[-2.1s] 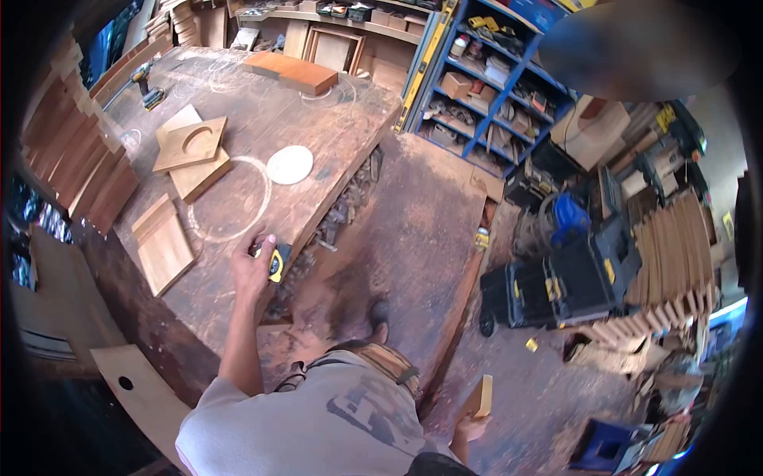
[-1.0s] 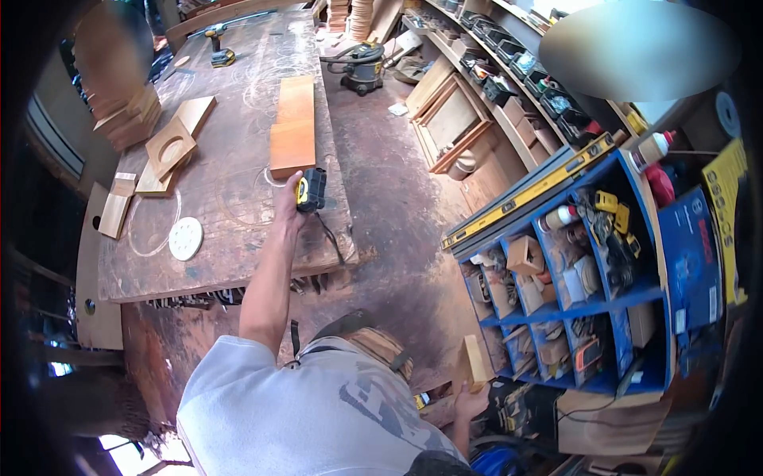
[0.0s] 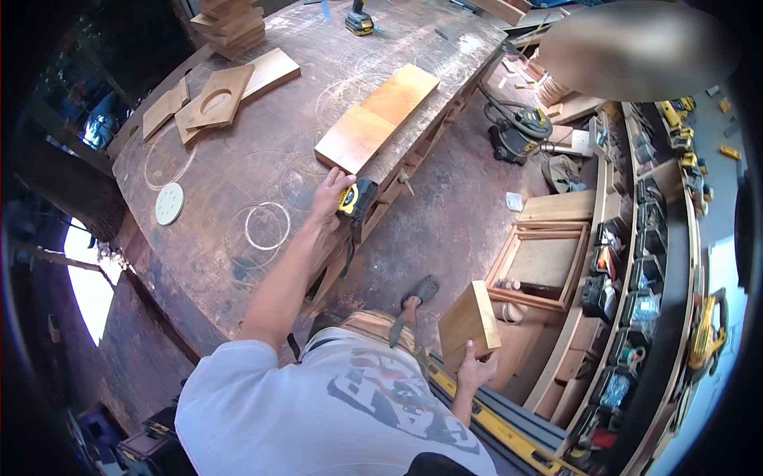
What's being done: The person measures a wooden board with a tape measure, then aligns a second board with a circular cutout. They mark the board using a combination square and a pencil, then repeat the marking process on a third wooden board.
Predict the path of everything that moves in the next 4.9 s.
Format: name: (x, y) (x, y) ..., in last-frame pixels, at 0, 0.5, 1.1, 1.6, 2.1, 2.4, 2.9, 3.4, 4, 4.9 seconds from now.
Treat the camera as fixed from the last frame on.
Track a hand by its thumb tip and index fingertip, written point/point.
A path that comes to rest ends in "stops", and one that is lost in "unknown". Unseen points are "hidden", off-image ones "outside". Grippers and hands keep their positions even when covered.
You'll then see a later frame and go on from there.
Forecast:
yellow and black tape measure: (355, 198) (421, 116) (242, 310) (232, 319) stops
plain light wooden board: (467, 326) (516, 193) (359, 172) (338, 183) (330, 187) stops
wooden board with circular cutout: (221, 98) (221, 98) (221, 98) (221, 98) (219, 98) (225, 108) (334, 177) stops
left hand: (353, 176)/(339, 170) (422, 97)/(394, 93) (222, 307)/(213, 319) (222, 319)/(213, 330) (292, 347)/(276, 380) (337, 338)/(318, 358) (354, 243)/(309, 234) (345, 242)/(320, 236) (338, 241)/(321, 243) (340, 241)/(330, 240)
right hand: (470, 343)/(486, 339) (544, 192)/(548, 186) (398, 151)/(387, 153) (387, 159)/(407, 165) (239, 107)/(219, 102) (240, 116)/(230, 120) (350, 215)/(332, 211) (401, 163)/(387, 144) (399, 163)/(387, 152) (400, 160)/(395, 156)

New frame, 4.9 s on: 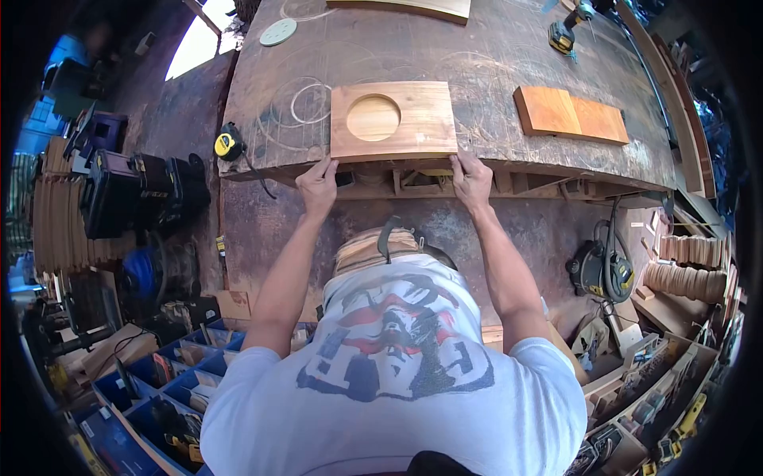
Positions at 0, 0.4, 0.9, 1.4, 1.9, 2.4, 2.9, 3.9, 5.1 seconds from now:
right hand: (453, 156)/(454, 149) (454, 158)/(456, 151) (454, 156)/(456, 143) (454, 155)/(458, 144) (453, 156)/(457, 148) (454, 157)/(458, 148) (454, 154)/(458, 147) (455, 156)/(457, 148) (363, 99)/(359, 88)

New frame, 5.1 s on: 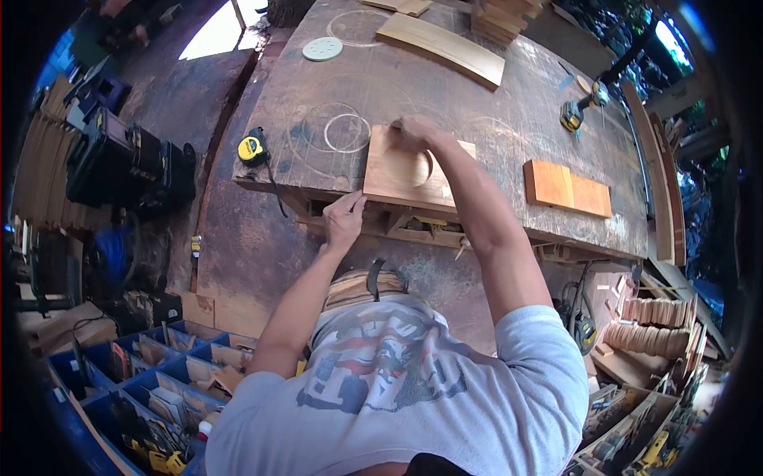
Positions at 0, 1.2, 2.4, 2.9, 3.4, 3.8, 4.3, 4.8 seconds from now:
left hand: (363, 198)/(360, 192) (323, 171)/(314, 164) (320, 156)/(318, 151) stops
right hand: (398, 143)/(395, 131) (483, 150)/(500, 136) (493, 188)/(493, 180) stops

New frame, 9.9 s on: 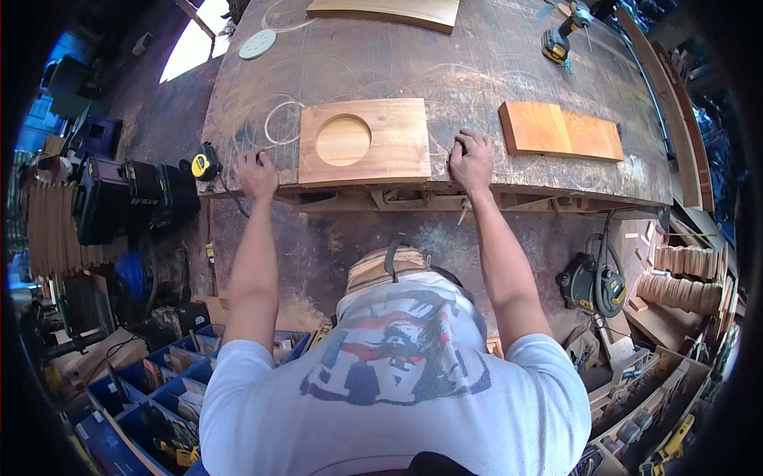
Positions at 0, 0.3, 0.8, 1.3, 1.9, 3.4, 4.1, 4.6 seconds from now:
left hand: (263, 153)/(260, 149) (262, 154)/(259, 150) (262, 154)/(259, 150) (262, 153)/(260, 149) (265, 160)/(262, 156) (314, 193)/(298, 170) (304, 189)/(303, 173) (305, 189)/(303, 172)
right hand: (459, 148)/(458, 140) (458, 144)/(457, 136) (459, 144)/(457, 137) (459, 142)/(458, 136) (459, 151)/(458, 144) (457, 148)/(458, 135) (413, 184)/(412, 159) (410, 184)/(414, 159)

